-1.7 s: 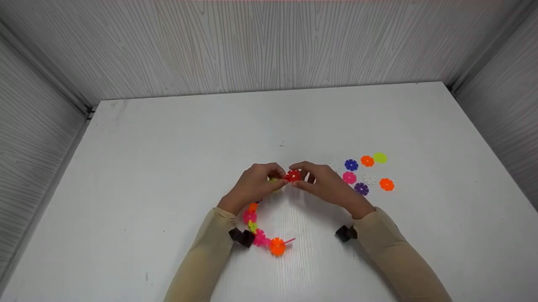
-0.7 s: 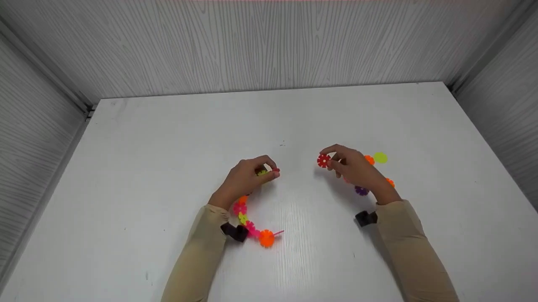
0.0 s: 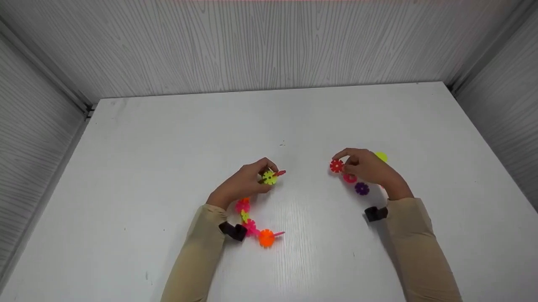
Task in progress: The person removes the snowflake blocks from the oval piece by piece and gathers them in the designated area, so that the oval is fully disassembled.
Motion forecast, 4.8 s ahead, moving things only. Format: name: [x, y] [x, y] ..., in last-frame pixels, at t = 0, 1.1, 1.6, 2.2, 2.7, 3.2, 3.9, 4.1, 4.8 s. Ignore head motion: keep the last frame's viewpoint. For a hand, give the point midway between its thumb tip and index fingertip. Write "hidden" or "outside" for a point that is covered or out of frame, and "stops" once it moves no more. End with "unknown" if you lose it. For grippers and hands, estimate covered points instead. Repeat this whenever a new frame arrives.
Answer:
chain of interlocked snowflake blocks: [245, 214] [250, 214] [252, 214] [256, 217] [259, 217] [255, 217] [246, 209] [246, 208] [250, 212]
red snowflake block: [336, 165] [335, 184] stops
red snowflake block: [280, 173] [282, 172] [289, 176] [297, 182] [301, 182] [319, 165] [357, 149] [362, 147] [374, 158]
neon yellow snowflake block: [269, 177] [273, 177] [279, 179] [287, 185] [291, 186] [282, 178] [275, 173] stops
left hand: [271, 176] [275, 176] [279, 178] [286, 183] [289, 184] [279, 176] [274, 171] stops
right hand: [335, 161] [332, 170] [308, 167] [296, 178] [298, 182] [326, 161] [354, 144] [359, 143] [372, 153]

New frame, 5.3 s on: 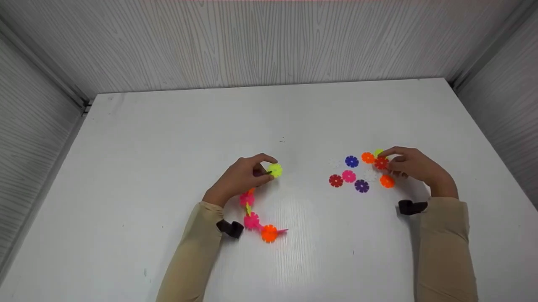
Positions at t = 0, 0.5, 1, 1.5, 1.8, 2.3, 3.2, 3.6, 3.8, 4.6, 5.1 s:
neon yellow snowflake block: [275, 170] [275, 171] [275, 170] [279, 172] [281, 173] [287, 178] [296, 183] [297, 181] [299, 180] [306, 171] [317, 164]
brown snowflake block: hidden hidden hidden [272, 173] [274, 174] [281, 177] [288, 182] [289, 179] [289, 178] [283, 173] [280, 174]
purple snowflake block: hidden hidden hidden [261, 173] [263, 174] [268, 176] [276, 178] [276, 178] [277, 177] [270, 174] [266, 173]
left hand: [271, 168] [271, 168] [270, 168] [273, 169] [274, 171] [277, 177] [285, 181] [285, 179] [285, 178] [282, 172] [280, 173]
right hand: [379, 157] [381, 162] [379, 148] [352, 146] [336, 151] [297, 172] [292, 182] [293, 180] [294, 178] [301, 168] [311, 161]

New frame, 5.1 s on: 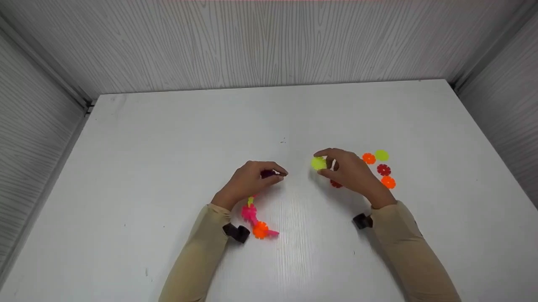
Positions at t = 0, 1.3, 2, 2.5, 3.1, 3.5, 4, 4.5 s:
chain of interlocked snowflake blocks: [250, 206] [257, 205] [253, 205] [257, 205] [260, 204] stops
brown snowflake block: [282, 174] [284, 174] [286, 174] [288, 175] [291, 174] [296, 175] stops
purple snowflake block: [267, 174] [272, 174] [274, 175] [276, 174] [279, 174] [283, 175] stops
right hand: [312, 161] [320, 164] [319, 166] [316, 160] [300, 163] [295, 170] [296, 176] [298, 173]

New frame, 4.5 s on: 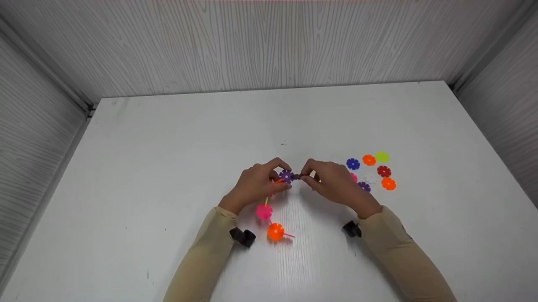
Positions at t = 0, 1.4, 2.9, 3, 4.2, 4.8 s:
brown snowflake block: [298, 176] [334, 160] [319, 177] [319, 178] [316, 182] [316, 182]
right hand: [299, 175] [335, 156] [319, 173] [320, 174] [303, 170] [295, 176]

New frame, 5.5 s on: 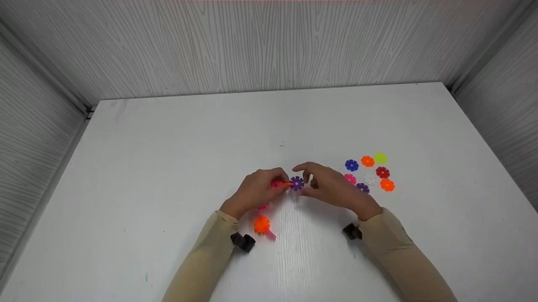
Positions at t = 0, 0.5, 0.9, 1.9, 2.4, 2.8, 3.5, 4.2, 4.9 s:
chain of interlocked snowflake blocks: [263, 209] [266, 208] [265, 207] [269, 206] [270, 204] [269, 203] [245, 199] [249, 207] [254, 200]
purple snowflake block: [297, 183] [299, 183] [299, 182] [302, 179] [305, 177] [306, 175] [345, 158] [342, 166] [333, 184]
orange snowflake block: [287, 184] [289, 184] [289, 182] [292, 179] [294, 178] [294, 177] [268, 174] [273, 175] [277, 174]
left hand: [285, 183] [287, 184] [286, 181] [289, 177] [290, 176] [284, 173] [265, 172] stops

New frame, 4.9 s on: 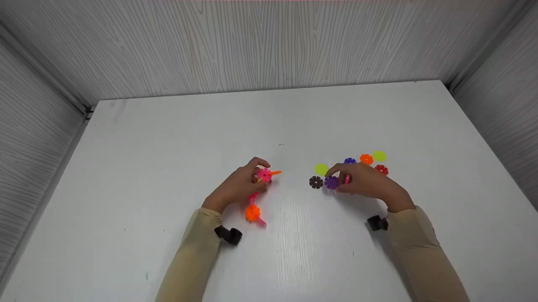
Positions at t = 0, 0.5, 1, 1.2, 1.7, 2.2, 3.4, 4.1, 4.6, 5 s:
chain of interlocked snowflake blocks: [253, 199] [252, 198] [251, 199] [251, 199] [261, 201] [273, 207] [277, 209] [278, 205] [229, 195] [237, 194]
purple snowflake block: [332, 182] [328, 191] [328, 195] stops
orange snowflake block: [276, 173] [277, 174] [280, 175] [280, 176] [289, 179] [301, 185] [306, 184] [309, 181] [379, 151] [376, 151]
left hand: [266, 172] [265, 173] [267, 172] [268, 173] [276, 178] [288, 184] [293, 184] [294, 182] [244, 168] [252, 168]
right hand: [329, 181] [325, 188] [324, 192] [324, 189] [316, 176] [302, 183] [306, 185] [309, 181] [374, 152] [371, 150]

